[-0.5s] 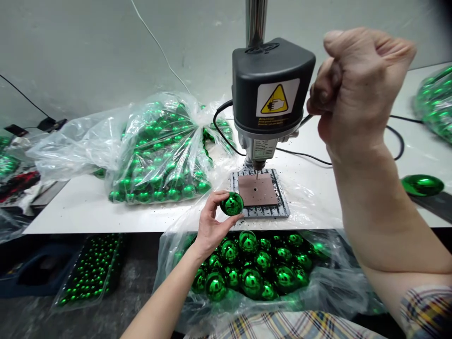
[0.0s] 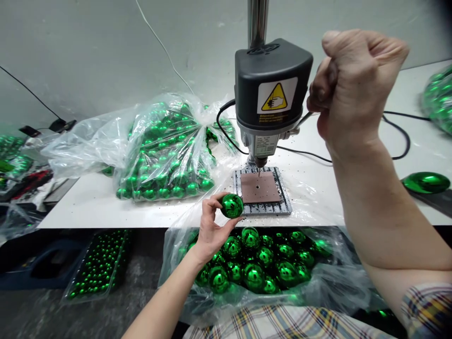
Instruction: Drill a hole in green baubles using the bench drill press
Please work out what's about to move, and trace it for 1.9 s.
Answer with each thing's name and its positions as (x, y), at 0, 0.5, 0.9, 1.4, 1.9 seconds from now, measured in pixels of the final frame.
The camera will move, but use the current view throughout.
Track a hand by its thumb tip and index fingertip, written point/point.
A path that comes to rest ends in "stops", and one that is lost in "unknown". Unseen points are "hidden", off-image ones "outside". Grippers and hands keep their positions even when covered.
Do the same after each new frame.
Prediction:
shiny green bauble: (232, 206) (233, 213) (239, 221) (256, 218) (261, 222)
drill press lever with red knob: (311, 112) (311, 111) (265, 113) (322, 89) (321, 95)
left hand: (240, 217)/(222, 209) (241, 223)/(230, 203) (249, 229)/(226, 216) (265, 231)/(245, 213) (264, 236)/(247, 217)
right hand: (324, 48)/(336, 78) (323, 39)/(336, 77) (297, 14)/(284, 59) (335, 74)/(347, 67) (256, 236)/(253, 212)

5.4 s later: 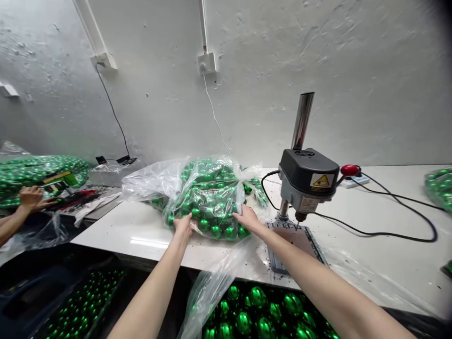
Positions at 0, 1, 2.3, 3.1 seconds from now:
large clear bag full of green baubles: (261, 311) (261, 311) outside outside
knotted, torn clear bag of green baubles: (210, 201) (221, 191) stops
right hand: (234, 208)/(237, 203) (229, 228)/(230, 220) outside/(413, 333) outside

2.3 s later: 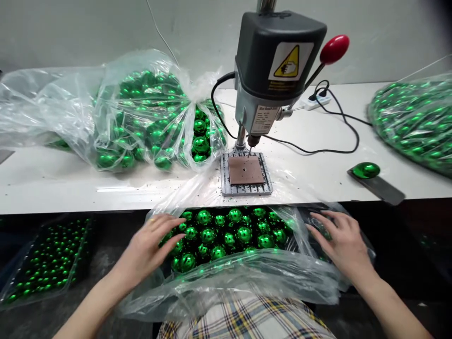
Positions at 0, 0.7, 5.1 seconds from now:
large clear bag full of green baubles: (233, 250) (240, 255) (232, 242)
left hand: (180, 240)/(186, 225) (161, 292)/(165, 296) (173, 262)/(193, 253)
right hand: (309, 228)/(309, 216) (335, 289)/(317, 286) unknown

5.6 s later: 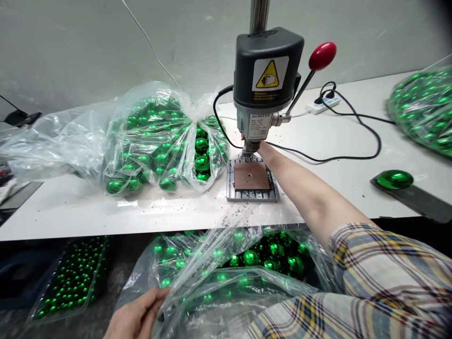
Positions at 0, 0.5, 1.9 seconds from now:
large clear bag full of green baubles: (241, 273) (239, 280) (248, 280)

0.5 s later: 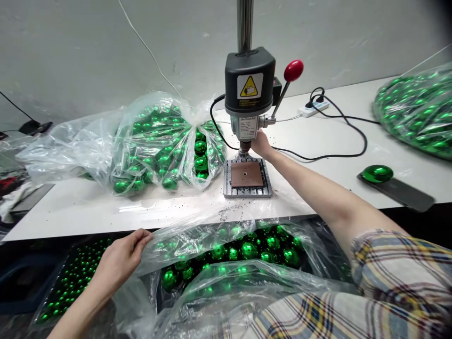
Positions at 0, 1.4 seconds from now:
left hand: (149, 236)/(150, 242) (245, 206)/(237, 200)
right hand: (240, 135)/(242, 129) (281, 222)/(274, 229)

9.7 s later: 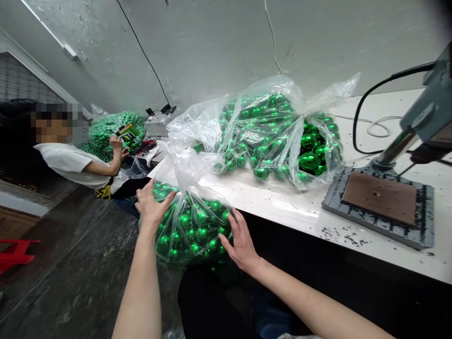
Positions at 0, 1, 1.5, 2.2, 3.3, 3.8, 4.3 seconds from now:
large clear bag full of green baubles: (192, 224) (188, 236) (193, 242) (197, 243) (211, 257) (196, 197) (196, 197)
nearly empty clear plastic bag: (196, 127) (196, 127) (196, 127) (196, 127) (196, 127) (191, 127) (174, 89)
left hand: (174, 192)/(155, 181) (172, 234)/(166, 228) (170, 229)/(170, 225) (171, 227)/(166, 225) (157, 205)/(149, 206) (206, 113)/(201, 113) (201, 47)/(201, 46)
right hand: (220, 233)/(223, 212) (274, 221)/(270, 208) (283, 224)/(279, 212) (279, 225)/(275, 213) (279, 226)/(272, 214) (280, 227)/(270, 217) (272, 199)/(269, 181)

